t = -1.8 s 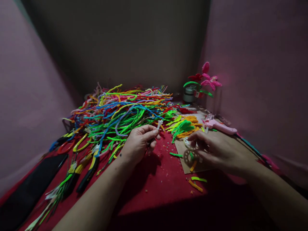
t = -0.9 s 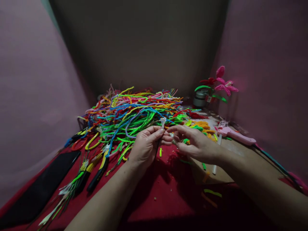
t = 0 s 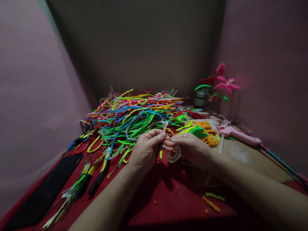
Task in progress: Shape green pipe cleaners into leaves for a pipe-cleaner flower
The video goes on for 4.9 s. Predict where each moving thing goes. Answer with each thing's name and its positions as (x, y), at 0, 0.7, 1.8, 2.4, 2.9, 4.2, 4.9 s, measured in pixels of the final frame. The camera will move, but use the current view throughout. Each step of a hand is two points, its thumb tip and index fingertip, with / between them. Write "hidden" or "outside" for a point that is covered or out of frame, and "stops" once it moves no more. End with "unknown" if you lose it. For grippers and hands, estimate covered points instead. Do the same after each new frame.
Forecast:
wire stem with white stamens: (164, 129) (162, 128) (173, 135) stops
white perforated thread spool: (174, 153) (184, 147) (182, 149) (182, 150) (181, 149) (180, 148) hidden
left hand: (168, 134)/(169, 137) (167, 134)/(169, 134) (173, 139)/(174, 144) (174, 140)/(170, 137) (170, 141)/(175, 137) (172, 142)/(175, 142) (173, 139)/(171, 142)
right hand: (171, 144)/(172, 148) (175, 136)/(177, 140) (172, 138)/(177, 142) (174, 136)/(172, 138) (173, 134)/(172, 135) (174, 136)/(172, 138) (172, 141)/(169, 144)

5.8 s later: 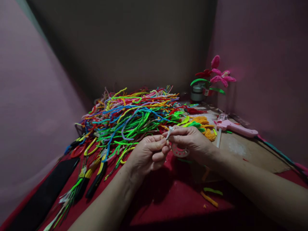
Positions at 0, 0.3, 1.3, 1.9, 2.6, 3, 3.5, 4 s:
left hand: (168, 140)/(168, 145) (169, 140)/(169, 149) (171, 137)/(169, 140) (166, 138)/(167, 143) (172, 139)/(172, 144) (168, 140)/(171, 144) (168, 141)/(170, 145) (163, 143)/(168, 145)
right hand: (169, 138)/(163, 136) (170, 138)/(167, 140) (170, 134)/(169, 135) (169, 136)/(169, 139) (170, 136)/(170, 137) (167, 140)/(168, 137) (168, 141)/(170, 142) (170, 144)/(169, 140)

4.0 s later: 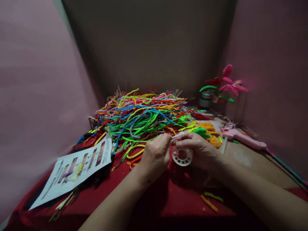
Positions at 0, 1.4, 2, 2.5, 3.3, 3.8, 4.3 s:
white perforated thread spool: (182, 155) (185, 151) (187, 151) (181, 149) (181, 148) (187, 152) (187, 151)
left hand: (169, 144)/(174, 146) (173, 141)/(175, 143) (176, 139)/(177, 145) (173, 141)/(174, 142) (173, 138)/(172, 144) (176, 139)/(173, 147) (176, 141)/(176, 142)
right hand: (177, 146)/(176, 142) (178, 138)/(172, 134) (178, 138)/(176, 141) (178, 138)/(174, 138) (177, 136)/(174, 142) (177, 138)/(174, 135) (178, 137)/(174, 138)

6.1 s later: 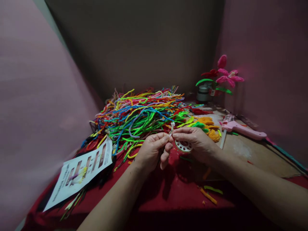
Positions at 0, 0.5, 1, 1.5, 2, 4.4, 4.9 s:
wire stem with white stamens: (172, 130) (167, 145) (169, 141) (171, 138) (172, 138) (167, 146) (167, 146)
red and yellow scissors: (134, 152) (149, 149) (141, 160) (163, 168) (165, 164) (144, 154) (144, 154)
left hand: (170, 137)/(173, 142) (147, 151)/(145, 150) (148, 164)/(149, 153) (169, 182)/(168, 191) (170, 179)/(168, 186) unknown
right hand: (173, 136)/(172, 135) (173, 140)/(175, 140) (176, 140)/(176, 138) (177, 140)/(177, 139) (178, 141)/(178, 140) (177, 136)/(175, 135) (177, 136)/(174, 136)

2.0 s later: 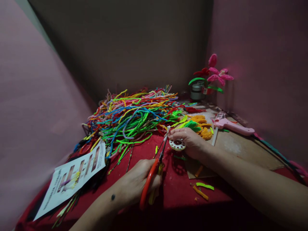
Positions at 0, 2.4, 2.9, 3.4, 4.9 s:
wire stem with white stamens: (165, 138) (161, 146) (161, 146) (160, 146) (157, 127)
red and yellow scissors: (157, 165) (123, 157) stops
right hand: (171, 140)/(171, 139) (170, 136)/(168, 134) (170, 136)/(167, 136) (169, 139)/(165, 137) (173, 136)/(171, 131)

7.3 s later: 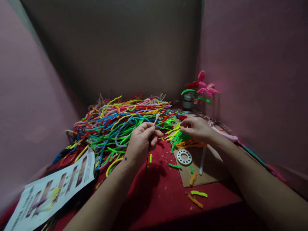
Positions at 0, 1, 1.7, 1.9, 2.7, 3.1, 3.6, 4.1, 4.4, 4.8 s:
wire stem with white stamens: (154, 124) (154, 131) (154, 131) (154, 131) (153, 131) (151, 129) (151, 130) (150, 129) stops
bunch of green pipe-cleaner leaves: (179, 137) (179, 137) (180, 137) (180, 137) (175, 133) (165, 150) stops
green pipe-cleaner leaf: hidden hidden hidden hidden hidden hidden hidden (175, 131) (177, 127) (167, 150)
left hand: (157, 127)/(156, 128) (160, 135)/(161, 139) (159, 136)/(160, 138) (159, 135)/(159, 138) (159, 135)/(158, 137) (158, 134)/(157, 136) (157, 134)/(156, 137) (156, 134)/(154, 135) stops
right hand: (181, 128)/(180, 127) (187, 137)/(178, 131) (187, 137)/(181, 133) (189, 135)/(185, 135) (182, 128)/(176, 126) (184, 126)/(176, 125) (186, 129)/(181, 129) (183, 127)/(177, 128) (188, 122)/(181, 121) (172, 147)/(166, 145)

